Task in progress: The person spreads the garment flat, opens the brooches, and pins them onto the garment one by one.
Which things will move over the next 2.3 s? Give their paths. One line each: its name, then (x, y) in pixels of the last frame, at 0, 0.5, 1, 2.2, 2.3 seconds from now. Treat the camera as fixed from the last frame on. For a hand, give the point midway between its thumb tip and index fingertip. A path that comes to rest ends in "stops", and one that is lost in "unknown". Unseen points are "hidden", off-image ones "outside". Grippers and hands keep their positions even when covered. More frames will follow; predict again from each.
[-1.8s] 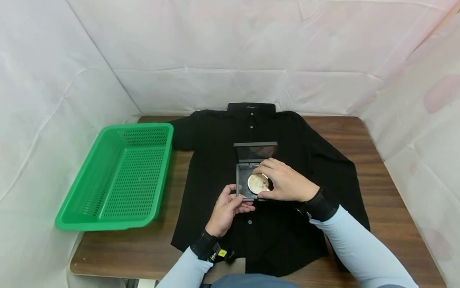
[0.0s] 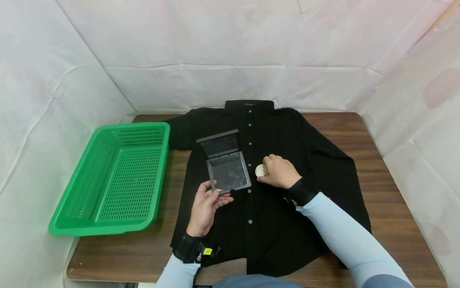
black-framed clear display case: (226, 165) (227, 166) (227, 166) (234, 170) (236, 171)
right hand: (261, 173) (260, 176) (261, 174) (261, 139) (261, 140)

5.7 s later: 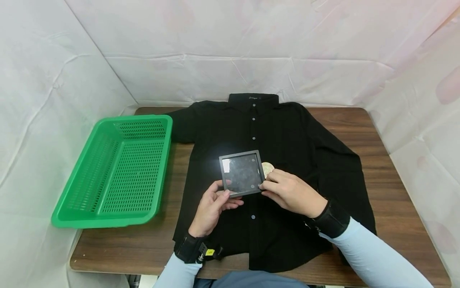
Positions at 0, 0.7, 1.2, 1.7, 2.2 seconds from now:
black-framed clear display case: (242, 174) (242, 174) (244, 175) (247, 174) (262, 159)
right hand: (261, 193) (261, 193) (248, 195) (242, 198) (260, 180)

